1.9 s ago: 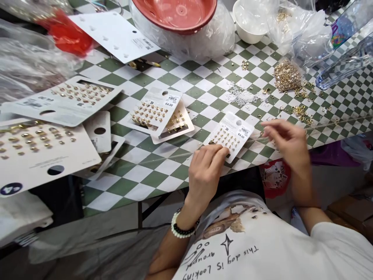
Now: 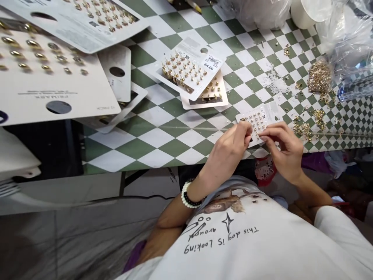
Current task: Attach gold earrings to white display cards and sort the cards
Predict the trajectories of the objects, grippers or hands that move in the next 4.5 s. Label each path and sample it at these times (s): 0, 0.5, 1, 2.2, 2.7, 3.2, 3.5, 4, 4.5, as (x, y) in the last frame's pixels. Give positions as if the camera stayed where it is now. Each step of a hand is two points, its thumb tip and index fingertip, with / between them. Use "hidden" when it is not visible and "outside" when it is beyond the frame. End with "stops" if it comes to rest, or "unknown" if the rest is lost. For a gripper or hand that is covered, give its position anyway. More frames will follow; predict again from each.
white earring display card: (259, 124) (257, 121) (258, 121) (258, 119) (257, 119) (253, 115) stops
left hand: (248, 134)/(252, 136) (250, 135)/(253, 138) (250, 135)/(253, 139) (244, 134)/(246, 135) (244, 133)/(247, 136) (241, 132)/(247, 135) (243, 130)/(248, 134) (243, 131)/(249, 133) (239, 131)/(248, 135)
right hand: (265, 135)/(261, 136) (259, 136)/(254, 137) (259, 137)/(253, 137) (281, 110)/(280, 109) (278, 119)/(280, 121) (257, 132)/(255, 134) (257, 133)/(255, 134) (254, 134)/(252, 134) (254, 134)/(250, 134)

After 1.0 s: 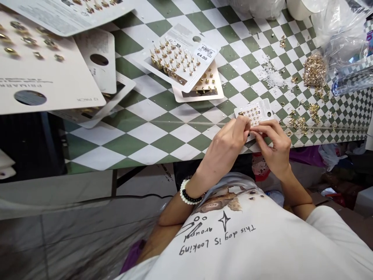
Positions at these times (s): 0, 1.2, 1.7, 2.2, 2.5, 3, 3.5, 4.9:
white earring display card: (255, 115) (254, 113) (253, 113) (249, 110) stops
left hand: (246, 129)/(250, 133) (240, 129)/(242, 130) (240, 128)/(244, 131) (238, 126)/(244, 129) (240, 125)/(245, 128) (239, 126)/(245, 128) (236, 125)/(245, 129) (241, 125)/(246, 129)
right hand: (255, 132)/(249, 132) (277, 105)/(276, 103) (274, 113)/(276, 115) (254, 127)/(251, 128) (253, 127)/(251, 129) (251, 128)/(249, 129) (251, 129)/(246, 128) (251, 126)/(250, 127)

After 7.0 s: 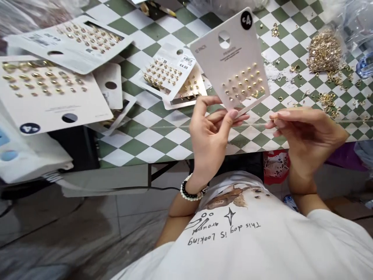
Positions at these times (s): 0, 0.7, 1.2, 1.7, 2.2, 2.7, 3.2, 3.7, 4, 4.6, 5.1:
white earring display card: (233, 64) (265, 69) (278, 96) (273, 98) (262, 115) (262, 117) stops
left hand: (240, 108)/(224, 107) (259, 114)/(245, 108) (244, 123)/(262, 115) (250, 123)/(254, 123) (250, 128)/(251, 129) (246, 129)/(249, 131) (244, 130)/(245, 134) (245, 130)/(245, 133) (245, 130)/(246, 133) stops
right hand: (276, 121)/(279, 119) (260, 119)/(259, 111) (258, 120)/(256, 121) (252, 126)/(248, 127) (301, 83)/(300, 79) (308, 86)/(304, 82) (310, 85)/(307, 81) (305, 103)/(301, 104) (305, 102)/(298, 102) (308, 102)/(302, 100) (277, 119)/(274, 121)

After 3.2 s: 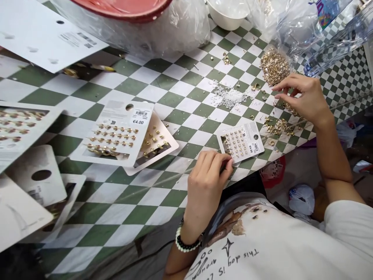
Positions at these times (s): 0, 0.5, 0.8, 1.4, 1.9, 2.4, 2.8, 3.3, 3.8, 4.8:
right hand: (274, 97)/(271, 94) (276, 113)/(273, 115) (275, 112)/(270, 112) (278, 111)/(273, 110) (256, 140)/(254, 144) (241, 156)/(237, 160) (240, 156)/(234, 160) (239, 156)/(236, 159) (269, 126)/(266, 125) (278, 113)/(275, 115)

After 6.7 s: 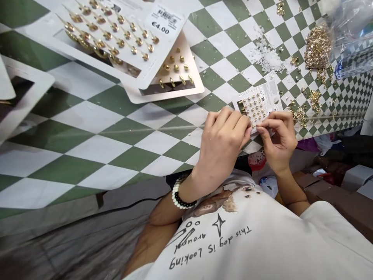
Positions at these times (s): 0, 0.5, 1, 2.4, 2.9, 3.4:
white earring display card: (258, 106) (256, 107) (256, 108) (342, 165) (260, 154) (266, 153)
left hand: (248, 125)/(245, 131) (249, 123)/(246, 131) (247, 123)/(246, 131) (319, 163)/(316, 163) (271, 139)/(274, 134) (271, 135)/(273, 132)
right hand: (260, 126)/(258, 128) (259, 126)/(257, 126) (258, 127)/(255, 126) (332, 155)/(316, 149) (266, 153)/(264, 153) (281, 144)/(279, 142)

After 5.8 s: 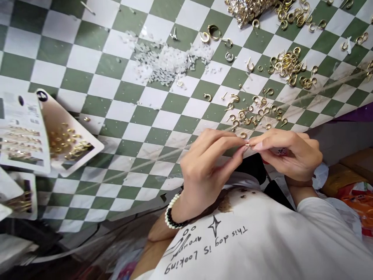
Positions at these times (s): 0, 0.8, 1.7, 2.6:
small gold hoop earring: (249, 145) (242, 114) hidden hidden
left hand: (242, 147)/(246, 150) (224, 138)/(231, 119) (220, 127)/(231, 101) (207, 115)/(208, 90)

